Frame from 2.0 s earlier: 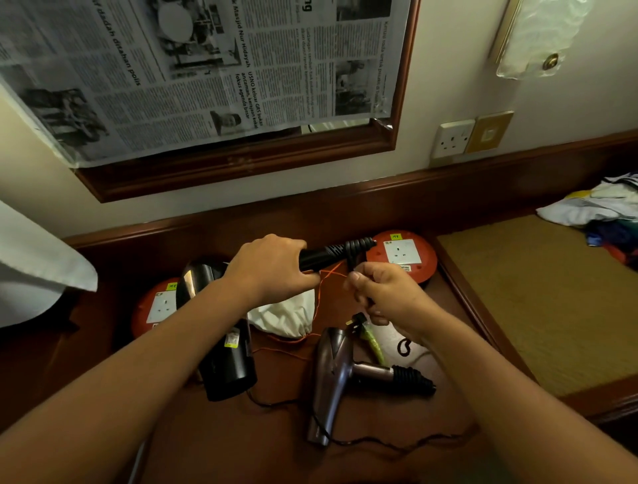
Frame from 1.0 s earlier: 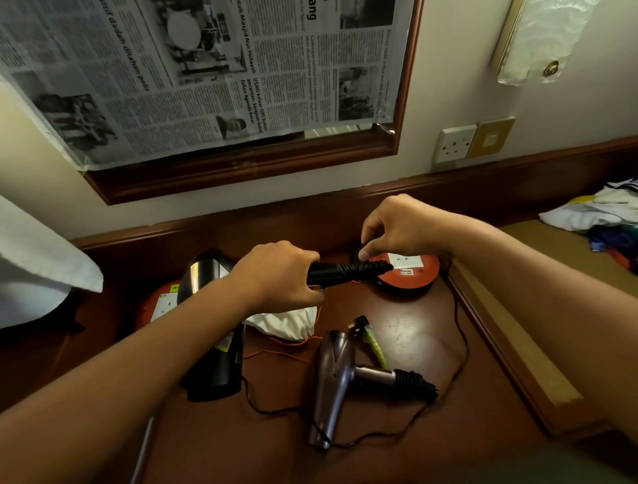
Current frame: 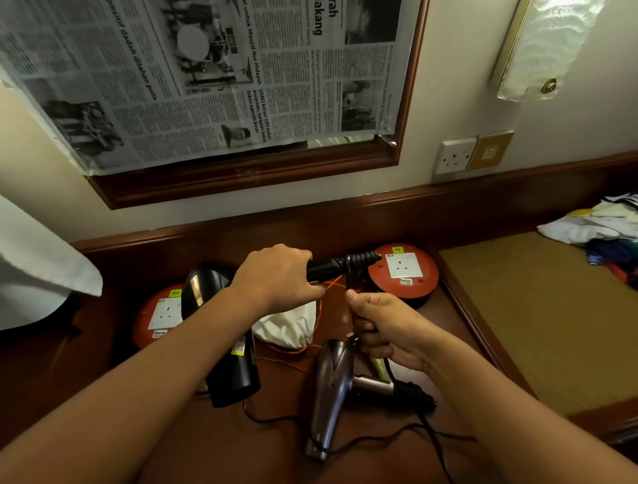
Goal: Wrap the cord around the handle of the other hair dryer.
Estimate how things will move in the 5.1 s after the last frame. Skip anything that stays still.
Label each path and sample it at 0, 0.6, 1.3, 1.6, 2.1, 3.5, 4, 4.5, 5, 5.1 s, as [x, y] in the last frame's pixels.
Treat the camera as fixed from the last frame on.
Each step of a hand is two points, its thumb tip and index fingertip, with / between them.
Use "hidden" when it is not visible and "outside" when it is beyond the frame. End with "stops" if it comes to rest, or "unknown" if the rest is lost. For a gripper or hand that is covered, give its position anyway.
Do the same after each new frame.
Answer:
black hair dryer with cord: [225, 339] [215, 342] [206, 330] [213, 321] [224, 328] [225, 338] [236, 346] [244, 345] stops
left hand: [328, 281]/[306, 272] [323, 286]/[309, 276] [322, 285]/[305, 273] [317, 271]/[298, 260] [330, 265]/[308, 256] [327, 297]/[312, 285] [331, 317]/[316, 302] [336, 308]/[321, 297] [338, 284]/[321, 275] [342, 286]/[325, 278]
right hand: [345, 292]/[344, 320] [351, 276]/[353, 301] [335, 243]/[340, 251] [344, 268]/[335, 239] [345, 288]/[345, 313] [349, 265]/[348, 266] [348, 284]/[346, 287] [353, 275]/[351, 274] [354, 310]/[350, 321] [356, 298]/[352, 318]

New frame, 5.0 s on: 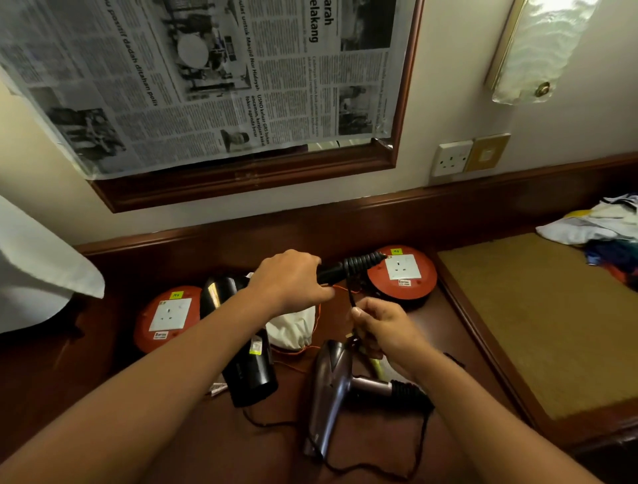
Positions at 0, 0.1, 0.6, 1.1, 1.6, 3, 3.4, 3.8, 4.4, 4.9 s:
left hand: [335, 286]/[318, 277] [339, 287]/[322, 279] [336, 298]/[324, 285] [327, 297]/[312, 288] [331, 278]/[313, 269] [325, 292]/[311, 282] [327, 282]/[309, 271] [340, 289]/[321, 278] [337, 302]/[322, 286] [342, 316]/[325, 304]
right hand: [351, 311]/[347, 321] [353, 299]/[349, 319] [352, 257]/[355, 258] [340, 268]/[343, 271] [347, 306]/[342, 323] [342, 268]/[340, 278] [341, 304]/[337, 322] [345, 303]/[340, 315] [346, 260]/[349, 268] [353, 311]/[353, 284]

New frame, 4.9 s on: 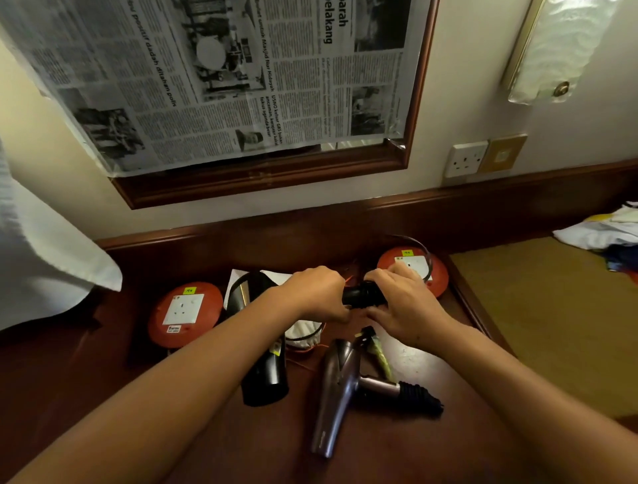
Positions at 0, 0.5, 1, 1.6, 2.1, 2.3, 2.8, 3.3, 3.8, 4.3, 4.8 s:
black hair dryer with cord: [259, 341] [287, 300] [278, 312] [262, 310] [264, 307] [263, 308] [255, 305] [242, 310] [249, 306] [258, 310] [265, 312]
left hand: [351, 315]/[334, 302] [283, 296]/[252, 279] [276, 311]/[245, 286] [254, 309]/[228, 290] [254, 303]/[244, 290] [249, 304]/[235, 283] [253, 306]/[220, 275] [234, 308]/[205, 289] [236, 308]/[220, 291] [249, 309]/[227, 287] [258, 315]/[232, 284]
right hand: [362, 310]/[362, 283] [373, 315]/[380, 291] [370, 319]/[372, 295] [345, 329]/[339, 354] [353, 301]/[362, 312] [363, 291]/[358, 290] [341, 281]/[345, 286] [330, 319]/[325, 322] [331, 305]/[323, 318] [367, 296]/[356, 295] [346, 270]/[347, 266]

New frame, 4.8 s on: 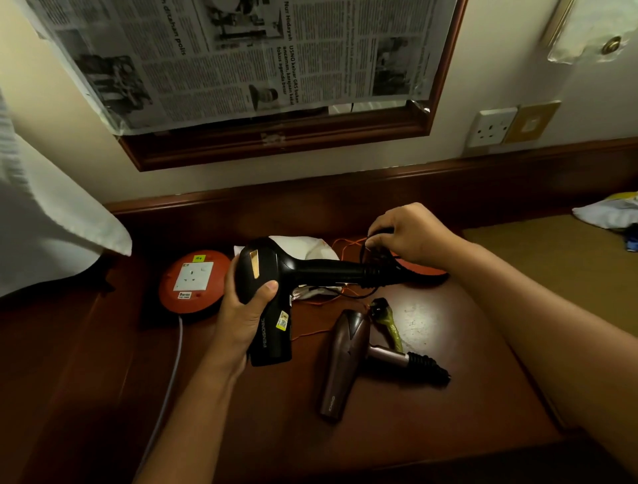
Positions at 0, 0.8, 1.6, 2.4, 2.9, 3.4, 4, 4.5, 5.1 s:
black hair dryer with cord: [281, 278] [278, 278] [270, 275] [259, 283] [255, 285] [262, 290] [265, 288] [249, 287] [257, 291]
left hand: [275, 281]/[247, 249] [266, 279]/[237, 258] [259, 276]/[244, 250] [255, 284]/[219, 259] [241, 287]/[212, 268] [251, 291]/[236, 273] [256, 288]/[234, 256] [243, 286]/[209, 264] [242, 292]/[213, 275]
right hand: [365, 238]/[365, 234] [354, 293]/[345, 299] [378, 269]/[379, 273] [343, 272]/[345, 280] [327, 300]/[324, 318] [342, 288]/[329, 295] [343, 267]/[349, 268] [327, 265]/[329, 272] [323, 285]/[318, 310]

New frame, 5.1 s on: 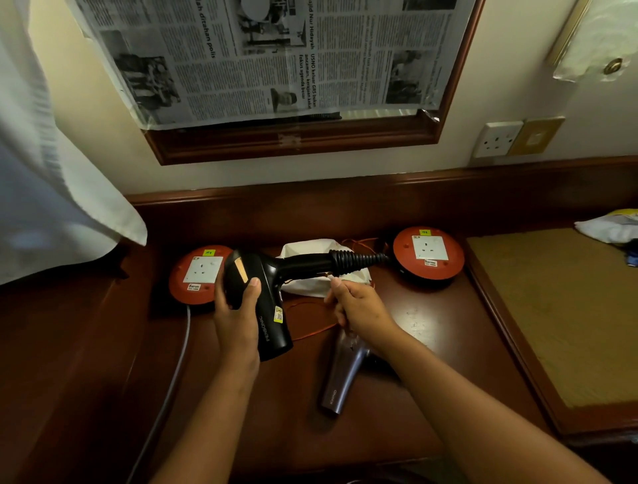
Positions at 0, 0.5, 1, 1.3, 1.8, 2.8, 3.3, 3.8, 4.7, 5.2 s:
black hair dryer with cord: [270, 280] [269, 275] [254, 256] [249, 246] [264, 251] [279, 259] [287, 263] [295, 268] [289, 260] [286, 265]
left hand: [256, 280]/[229, 263] [254, 273]/[228, 258] [242, 254]/[231, 236] [238, 245]/[225, 222] [263, 255]/[237, 221] [266, 259]/[245, 244] [275, 259]/[262, 238] [288, 264]/[275, 237] [277, 259]/[245, 242] [272, 260]/[260, 247]
right hand: [332, 278]/[327, 302] [329, 286]/[320, 300] [345, 243]/[343, 245] [341, 214]/[341, 213] [340, 226]/[343, 226] [347, 283]/[335, 295] [368, 271]/[365, 283] [371, 243]/[374, 245] [348, 287]/[341, 284] [357, 284]/[350, 298]

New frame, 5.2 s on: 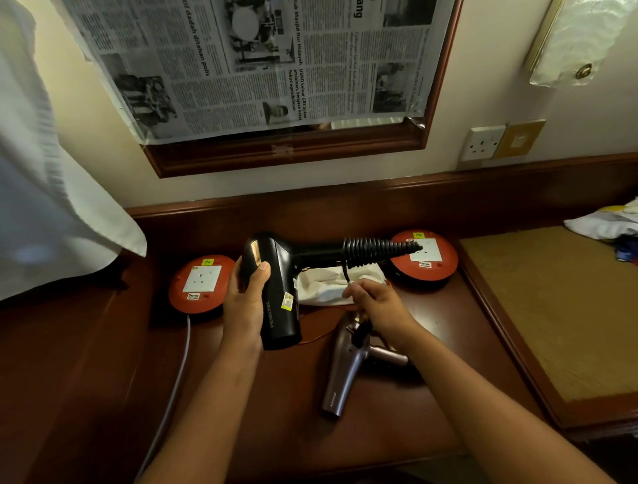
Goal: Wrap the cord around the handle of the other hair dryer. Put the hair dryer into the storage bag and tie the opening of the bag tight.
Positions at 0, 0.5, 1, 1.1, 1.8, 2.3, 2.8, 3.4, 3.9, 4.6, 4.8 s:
black hair dryer with cord: [281, 268] [287, 279] [300, 281] [303, 284] [262, 325] [245, 357] [236, 371] [235, 371] [238, 370] [226, 371] [226, 371]
white drawstring storage bag: [327, 282] [327, 282] [327, 282] [327, 282] [327, 282] [327, 282] [327, 282] [327, 282] [327, 282] [300, 223] [347, 198]
left hand: [267, 264]/[256, 253] [276, 273]/[273, 257] [292, 282]/[267, 249] [297, 287]/[269, 253] [249, 324]/[228, 307] [230, 352]/[216, 337] [222, 364]/[219, 354] [222, 365]/[215, 349] [221, 366]/[212, 341] [329, 300]/[328, 289] [359, 290]/[355, 277]
right hand: [350, 285]/[344, 299] [366, 282]/[357, 277] [358, 274]/[365, 281] [361, 286]/[365, 297] [305, 328]/[308, 317] [276, 370]/[294, 325] [261, 383]/[281, 351] [259, 392]/[279, 356] [272, 387]/[285, 367] [370, 292]/[372, 278] [387, 281]/[385, 273]

